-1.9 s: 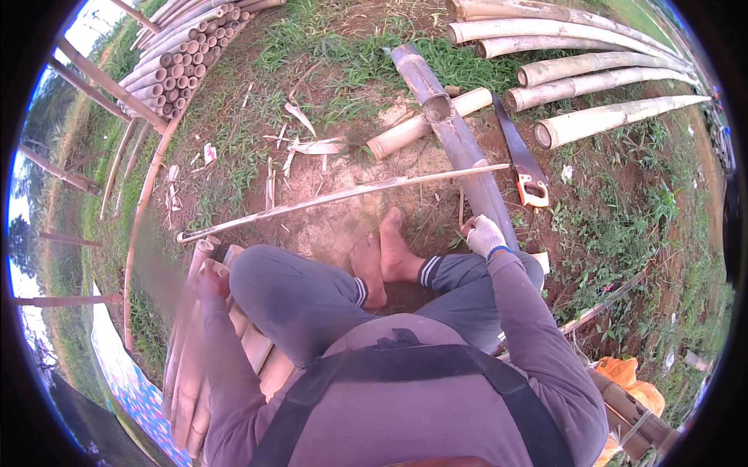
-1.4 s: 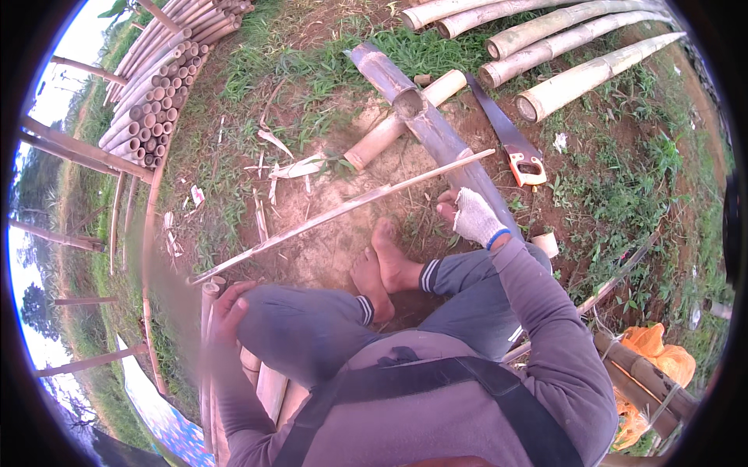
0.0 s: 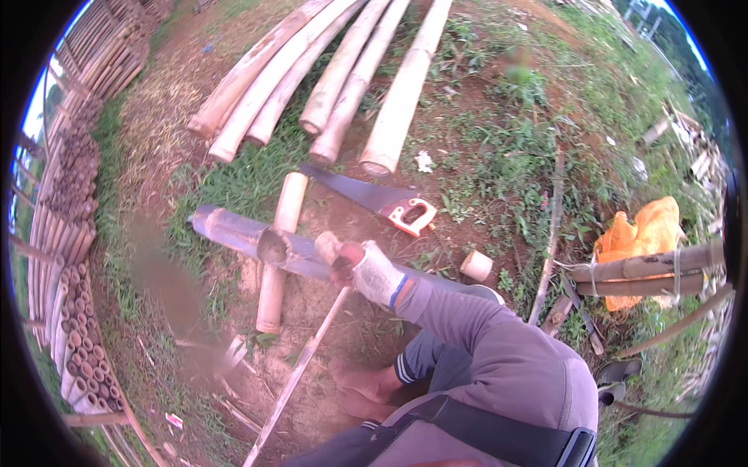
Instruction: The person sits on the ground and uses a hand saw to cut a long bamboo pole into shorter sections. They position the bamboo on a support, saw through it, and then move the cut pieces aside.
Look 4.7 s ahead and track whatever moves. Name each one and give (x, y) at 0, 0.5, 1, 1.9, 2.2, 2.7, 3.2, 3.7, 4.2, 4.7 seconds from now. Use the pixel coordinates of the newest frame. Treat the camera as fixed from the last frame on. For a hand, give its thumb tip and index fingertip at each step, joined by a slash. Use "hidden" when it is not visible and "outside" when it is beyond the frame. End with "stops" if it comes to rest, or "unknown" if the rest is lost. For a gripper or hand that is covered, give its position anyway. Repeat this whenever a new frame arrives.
thin split bamboo strip: (292, 379) (292, 379) (292, 379) (292, 379) (292, 379) (292, 379) (292, 379) (301, 358) (265, 358) (405, 69)
left hand: outside/(275, 466) (279, 411)/(260, 391) (278, 419)/(256, 399) (266, 417)/(245, 396) (264, 416)/(243, 395) (266, 418)/(245, 398) (267, 392)/(261, 381) (335, 342)/(315, 320) (308, 329)/(305, 323) (373, 309)/(367, 282)
right hand: (337, 247)/(332, 256) (696, 138)/(685, 127) (450, 293)/(465, 283) (452, 287)/(461, 279) (454, 288)/(458, 278) (456, 289)/(460, 280) (403, 278)/(409, 266) (383, 300)/(390, 260) (360, 313)/(361, 290) (406, 231)/(399, 240)

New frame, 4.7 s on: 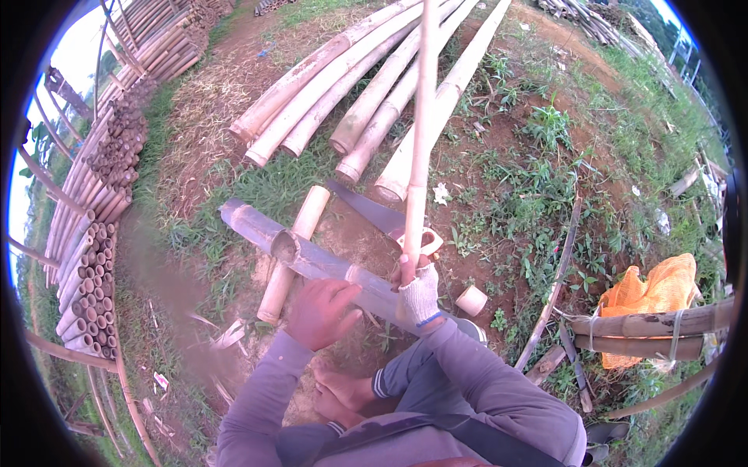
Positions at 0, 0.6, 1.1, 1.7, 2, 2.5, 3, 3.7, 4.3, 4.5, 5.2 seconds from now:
thin split bamboo strip: (425, 105) (498, 175) stops
long pale bamboo pole: (400, 93) (400, 93) (382, 113) (401, 110) (410, 115) (418, 107) (422, 119) (454, 114) (414, 156) (334, 205) (229, 303)
left hand: (357, 316)/(356, 290) (343, 289)/(337, 273) (355, 196)/(329, 175) (377, 187)/(350, 177) (386, 188)/(362, 183) (389, 178)/(373, 181) (395, 203)/(383, 204) (385, 236)/(431, 247) (317, 306)/(355, 293) (263, 367)/(259, 324) (215, 415)/(222, 403)
right hand: (406, 254)/(399, 261) (387, 272)/(400, 247) (350, 304)/(360, 268) (351, 299)/(361, 263) (351, 301)/(360, 265) (351, 301)/(359, 266) (354, 301)/(361, 268) (464, 242)/(420, 238) (423, 199)/(384, 207) (329, 255)/(314, 257) (274, 299)/(279, 299)

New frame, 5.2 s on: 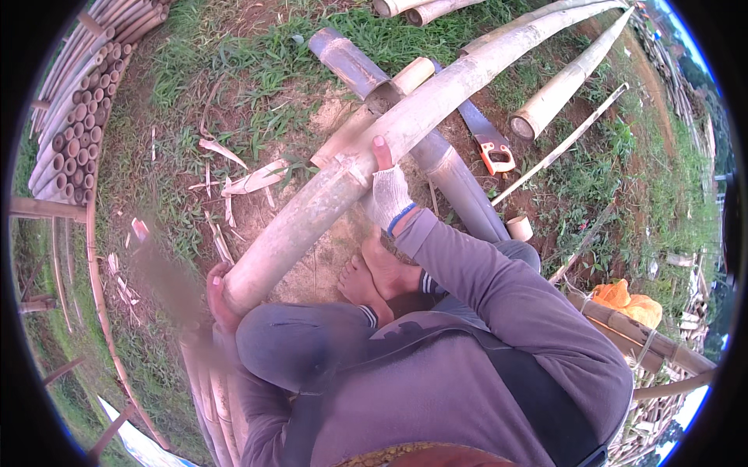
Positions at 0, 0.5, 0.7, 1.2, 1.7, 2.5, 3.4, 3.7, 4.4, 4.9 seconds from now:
long pale bamboo pole: (421, 111) (444, 80) (427, 82) (393, 108) (396, 97) (377, 112) (380, 114) (349, 140) (366, 109) (311, 164)
left hand: (217, 280)/(225, 263) (212, 274)/(215, 271) (171, 298)/(182, 274) (169, 307)/(173, 310) (180, 274)/(152, 279) (242, 274)/(202, 257) (302, 213)/(281, 170) (254, 257)/(242, 208) (224, 278)/(192, 246) (240, 314)/(211, 304)
right hand: (380, 139)/(363, 145) (445, 87)/(406, 85) (451, 68)/(397, 73) (291, 170)/(290, 175) (288, 171)/(288, 178) (495, 184)/(496, 196) (359, 110)/(342, 118) (303, 147)/(303, 157) (501, 178)/(513, 180) (497, 184)/(501, 190)

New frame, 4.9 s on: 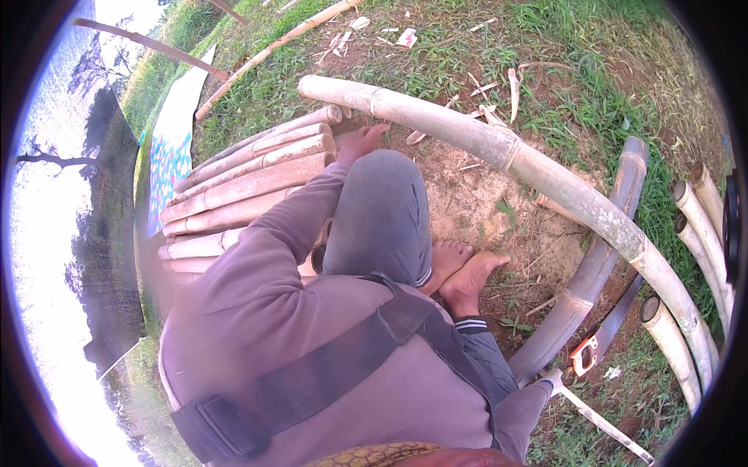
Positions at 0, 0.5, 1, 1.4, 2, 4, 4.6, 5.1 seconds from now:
thin split bamboo strip: (598, 420) (607, 433) hidden (576, 83) (464, 130) (520, 153) (496, 124) (438, 100)
long pale bamboo pole: (555, 183) (555, 183) (555, 183) (555, 183) (555, 183) (608, 244) (595, 215) (595, 215)
left hand: (385, 156)/(384, 126) (391, 147)/(390, 116) (490, 120)/(500, 94) (565, 51)/(560, 55) (492, 144)/(485, 148) (527, 196)/(556, 170) (485, 153)/(507, 131) (501, 154)/(516, 133)
right hand: (556, 371)/(551, 378) (569, 412)/(572, 414) (582, 394)/(579, 401) (536, 335)/(553, 334) (635, 281)/(644, 259) (591, 198)/(577, 193) (528, 180)/(526, 186) (581, 196)/(590, 178)

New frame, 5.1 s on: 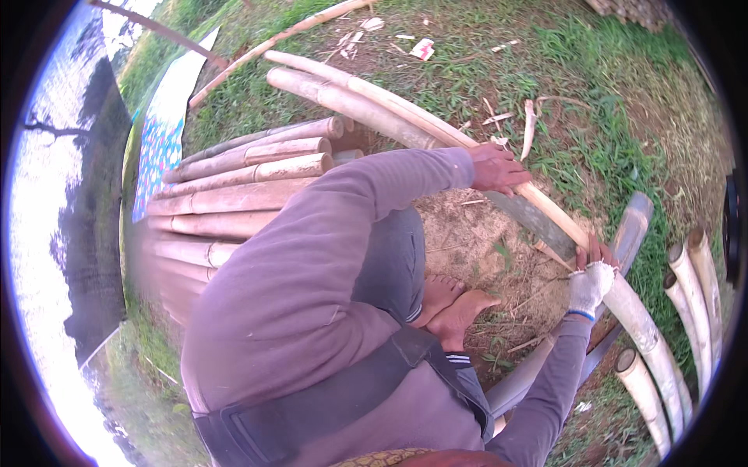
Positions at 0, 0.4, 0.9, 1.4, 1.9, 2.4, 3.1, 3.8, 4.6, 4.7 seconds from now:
thin split bamboo strip: (450, 132) (445, 134) (454, 148) (499, 174) (505, 178) (507, 182) (512, 183) (505, 180) (495, 189) (483, 189)
hand saw with orange handle: (601, 350) (601, 350) (601, 350) (601, 350) (588, 366) (544, 427) (588, 348) (595, 334) (597, 313) (595, 310)
left hand: (508, 199)/(526, 178) (513, 199)/(528, 177) (515, 213)/(538, 186) (552, 262)/(589, 234) (563, 262)/(599, 244) (563, 258)/(598, 242) (564, 257)/(600, 241) (564, 258)/(599, 241) (562, 258)/(586, 260) (551, 274)/(575, 278)
right hand: (580, 250)/(592, 234) (588, 244)/(597, 230) (579, 244)/(589, 233) (578, 369)/(586, 373) (542, 394)/(559, 388) (520, 439)/(527, 440) (553, 374)/(572, 371) (563, 361)/(583, 359) (568, 343)/(589, 341) (569, 344)/(585, 339)

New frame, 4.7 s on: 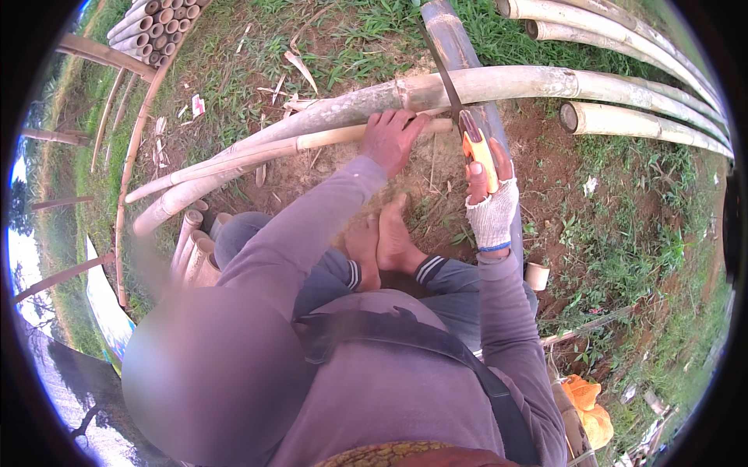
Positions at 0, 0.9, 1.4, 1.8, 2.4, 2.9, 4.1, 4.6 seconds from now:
thin split bamboo strip: (286, 146) (275, 112) (277, 113) (280, 114) (281, 114) (278, 116) (277, 101) (271, 110)
long pale bamboo pole: (467, 85) (470, 87) (467, 86) (459, 90) (458, 92) (452, 91) (472, 85) (472, 85)
hand saw with orange handle: (463, 117) (466, 115) (467, 112) (476, 171) (480, 165) (485, 190) (460, 108) (460, 105)
left hand: (407, 136)/(428, 117) (381, 94)/(371, 60) (370, 126)/(359, 90) (369, 131)/(358, 94) (370, 132)/(358, 99) (370, 129)/(358, 97) (381, 92)/(375, 68) (397, 145)/(418, 117)
right hand: (473, 163)/(489, 145) (479, 160)/(490, 141) (477, 160)/(489, 143) (486, 224)/(497, 205) (502, 218)/(500, 201) (495, 245)/(503, 225) (477, 142)/(485, 127) (473, 146)/(488, 130)

